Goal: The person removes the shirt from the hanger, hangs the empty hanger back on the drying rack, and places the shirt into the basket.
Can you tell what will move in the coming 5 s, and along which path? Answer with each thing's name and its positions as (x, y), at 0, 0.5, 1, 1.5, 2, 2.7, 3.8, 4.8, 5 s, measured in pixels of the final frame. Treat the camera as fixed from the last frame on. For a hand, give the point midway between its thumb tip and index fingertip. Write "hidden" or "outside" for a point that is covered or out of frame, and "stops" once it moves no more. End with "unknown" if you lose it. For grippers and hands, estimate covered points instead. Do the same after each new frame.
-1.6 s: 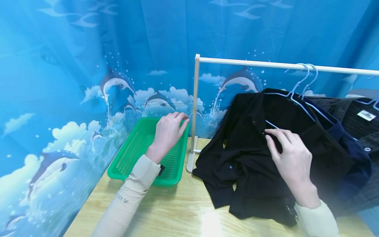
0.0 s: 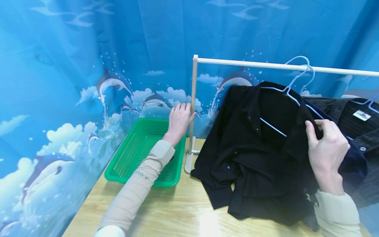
black button-up shirt: (265, 155) (263, 158) (260, 161) (255, 165) (251, 169) (250, 176) (251, 178) (243, 179) (238, 179)
light blue wire hanger: (284, 109) (277, 113) (269, 119) (259, 128) (251, 134) (246, 146) (246, 147) (234, 152) (228, 153)
left hand: (193, 111) (193, 111) (194, 111) (194, 111) (194, 111) (193, 112) (194, 139) (181, 151) (175, 150)
right hand: (314, 121) (307, 125) (299, 130) (288, 137) (282, 144) (283, 156) (281, 153) (267, 153) (261, 154)

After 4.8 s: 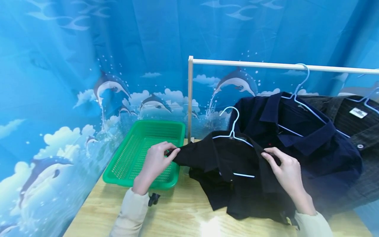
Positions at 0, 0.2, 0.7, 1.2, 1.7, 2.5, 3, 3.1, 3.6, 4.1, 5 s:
black button-up shirt: (240, 179) (236, 179) (231, 178) (231, 177) (231, 178) (226, 180) stops
light blue wire hanger: (232, 152) (226, 153) (219, 152) (220, 151) (221, 151) (209, 158) (205, 160) (204, 158) (204, 154) (200, 149) (204, 151)
left hand: (178, 152) (172, 151) (167, 148) (169, 148) (175, 150) (185, 152) (185, 151) (183, 150) (181, 149) stops
right hand: (264, 153) (258, 153) (250, 156) (253, 151) (254, 152) (241, 156) (241, 158) (246, 156) (260, 150) (253, 156) (265, 150)

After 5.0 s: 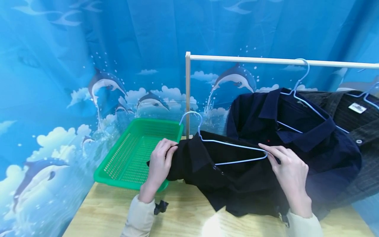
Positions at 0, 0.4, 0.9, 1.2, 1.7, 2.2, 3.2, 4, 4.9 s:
light blue wire hanger: (203, 150) (201, 149) (202, 153) (207, 158) (210, 162) (222, 158) (258, 138) (251, 123) (237, 99)
left hand: (178, 146) (176, 146) (178, 147) (183, 150) (188, 153) (181, 150) (170, 146) (182, 151) (181, 151)
right hand: (264, 147) (263, 146) (254, 154) (245, 159) (241, 161) (255, 156) (291, 151) (282, 135) (263, 105)

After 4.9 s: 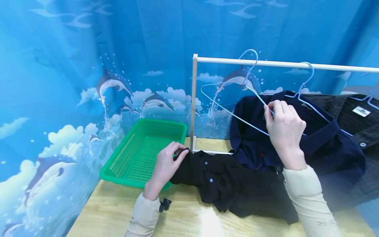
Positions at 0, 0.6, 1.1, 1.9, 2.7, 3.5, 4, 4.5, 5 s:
black button-up shirt: (229, 185) (229, 185) (229, 185) (232, 184) (234, 184) (239, 186) (239, 187) (225, 183) (221, 183)
left hand: (187, 151) (187, 151) (190, 152) (204, 160) (218, 172) unknown
right hand: (269, 106) (264, 111) (250, 127) (203, 165) (239, 167) (277, 172) (272, 172) (224, 155) (223, 170)

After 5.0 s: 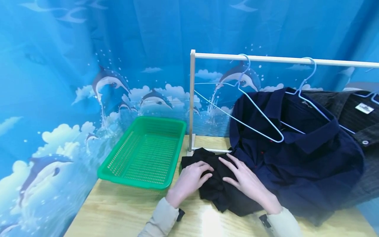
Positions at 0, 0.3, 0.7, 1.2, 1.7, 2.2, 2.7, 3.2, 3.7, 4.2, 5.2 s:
black button-up shirt: (220, 182) (220, 182) (217, 181) (215, 185) (216, 187) (216, 190) (219, 189) (207, 166) (171, 130) (152, 149) (157, 161)
left hand: (213, 173) (216, 169) (212, 176) (209, 182) (210, 183) (208, 183) (207, 169) (197, 140) (160, 111) (139, 134) (151, 159)
right hand: (222, 169) (230, 186) (220, 187) (215, 194) (219, 188) (219, 187) (217, 174) (208, 144) (176, 115) (148, 141) (182, 155)

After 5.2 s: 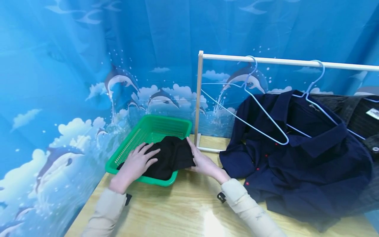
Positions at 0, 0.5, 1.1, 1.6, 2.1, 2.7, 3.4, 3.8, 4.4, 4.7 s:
left hand: (157, 155) (156, 158) (156, 163) (158, 160) (162, 159) (167, 153) (185, 124) (192, 110) (198, 110) (198, 110)
right hand: (187, 154) (184, 140) (155, 170) (161, 167) (179, 154) (202, 147) (232, 141) (247, 140) (282, 133) (307, 122)

